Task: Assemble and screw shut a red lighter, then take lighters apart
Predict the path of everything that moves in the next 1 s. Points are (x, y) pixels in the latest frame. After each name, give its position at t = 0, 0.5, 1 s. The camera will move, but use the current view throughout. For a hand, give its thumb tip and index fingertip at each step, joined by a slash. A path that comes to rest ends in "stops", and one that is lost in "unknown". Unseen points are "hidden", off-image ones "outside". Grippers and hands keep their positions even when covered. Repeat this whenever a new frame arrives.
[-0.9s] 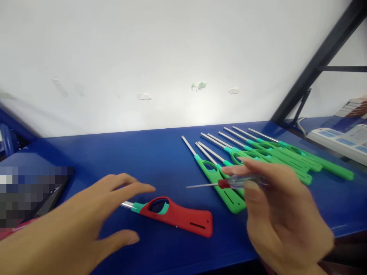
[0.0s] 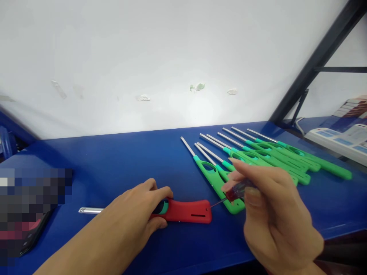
small screwdriver with purple and red handle: (236, 192) (230, 196) (224, 200)
right hand: (243, 185)/(234, 160) (220, 209)/(215, 203) (217, 198)/(214, 192)

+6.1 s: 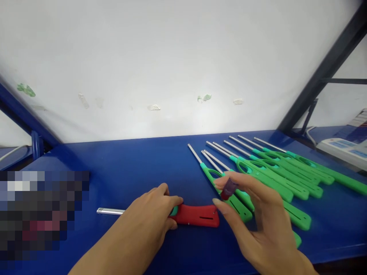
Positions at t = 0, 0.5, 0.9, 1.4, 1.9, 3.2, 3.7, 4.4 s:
small screwdriver with purple and red handle: (228, 190) (228, 191) (227, 189) (230, 186) (231, 187) (225, 201) (221, 200) (213, 194)
left hand: (166, 217)/(181, 201) (165, 218)/(181, 201) (166, 217)/(181, 201) (165, 218)/(181, 203) (165, 217)/(181, 202) (168, 219)/(179, 203) (167, 218)/(181, 202) (162, 214)/(178, 209)
right hand: (222, 200)/(227, 175) (223, 200)/(227, 176) (223, 200)/(227, 172) (226, 199)/(231, 172) (225, 203)/(236, 172) (219, 203)/(218, 206) (215, 201)/(216, 208) (210, 198)/(214, 206)

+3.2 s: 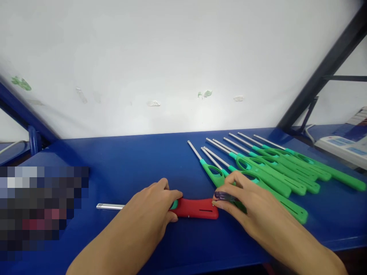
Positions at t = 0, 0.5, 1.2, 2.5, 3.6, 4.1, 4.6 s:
small screwdriver with purple and red handle: (224, 196) (220, 195) (212, 189) (182, 157) (237, 198) hidden hidden
red utility lighter with metal nozzle: (174, 207) (174, 207) (175, 205) (176, 204) (196, 208) (215, 225) (190, 211)
teal lighter trigger: hidden hidden hidden hidden (199, 206) (218, 225) hidden
tiny silver screw: hidden hidden hidden (177, 168) (169, 168) stops
left hand: (167, 213)/(178, 199) (166, 212)/(180, 197) (161, 208)/(177, 203) (159, 208)/(177, 205) (171, 211)/(180, 190) (187, 238)/(177, 234) (153, 216)/(161, 214)
right hand: (218, 197)/(217, 200) (214, 196)/(215, 203) (209, 193)/(213, 200) (176, 169)/(179, 163) (217, 221)/(220, 215) unknown

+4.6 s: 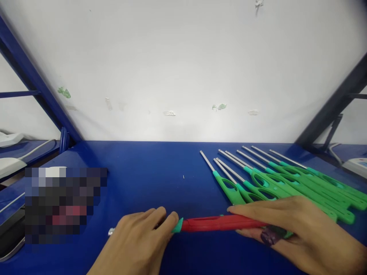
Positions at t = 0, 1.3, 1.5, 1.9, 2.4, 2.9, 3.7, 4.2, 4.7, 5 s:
small screwdriver with purple and red handle: hidden (209, 253) (209, 252) (208, 246) (227, 224) (221, 215) (224, 224) (230, 221) (236, 208) (251, 228)
red utility lighter with metal nozzle: (205, 224) (188, 228) (188, 229) (189, 231) (188, 232) (192, 232) (191, 232) (190, 230) (196, 230) (197, 230)
red lighter casing half: hidden hidden hidden hidden (212, 209) (209, 198) (207, 205) (209, 204) (220, 196) (219, 195)
teal lighter trigger: hidden (195, 229) (196, 231) (197, 232) (195, 230) (196, 230) (192, 229) (172, 196) stops
clear lighter fuel tank: hidden hidden hidden hidden (212, 223) (212, 225) (214, 226) (215, 226) (220, 225) (219, 225)
left hand: (169, 224)/(175, 223) (167, 226)/(173, 226) (168, 224)/(174, 226) (166, 228)/(172, 229) (166, 224)/(172, 228) (183, 222)/(192, 227) (183, 218)/(184, 225) (167, 205)/(174, 200) (186, 224)/(199, 224) (186, 225)/(200, 222)

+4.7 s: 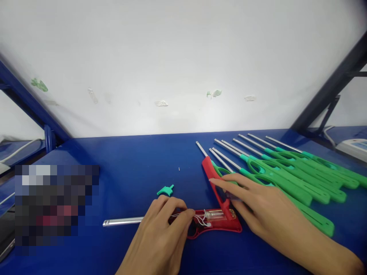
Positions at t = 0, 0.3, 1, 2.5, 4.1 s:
small screwdriver with purple and red handle: (232, 197) (248, 216) (245, 227) (251, 241) (263, 242)
red utility lighter with metal nozzle: (192, 222) (193, 221) (197, 222) (198, 236) (200, 243)
red lighter casing half: (217, 186) (215, 185) (199, 183) stops
clear lighter fuel tank: (217, 215) (216, 215) (216, 214) (221, 224) (228, 225)
left hand: (182, 217)/(195, 215) (182, 217)/(196, 214) (193, 214)/(200, 219) (193, 222)/(200, 233) (198, 227)/(202, 234)
right hand: (235, 193)/(211, 181) (239, 207)/(216, 193) (238, 214)/(220, 212) (252, 221)/(220, 216) (268, 231)/(232, 218)

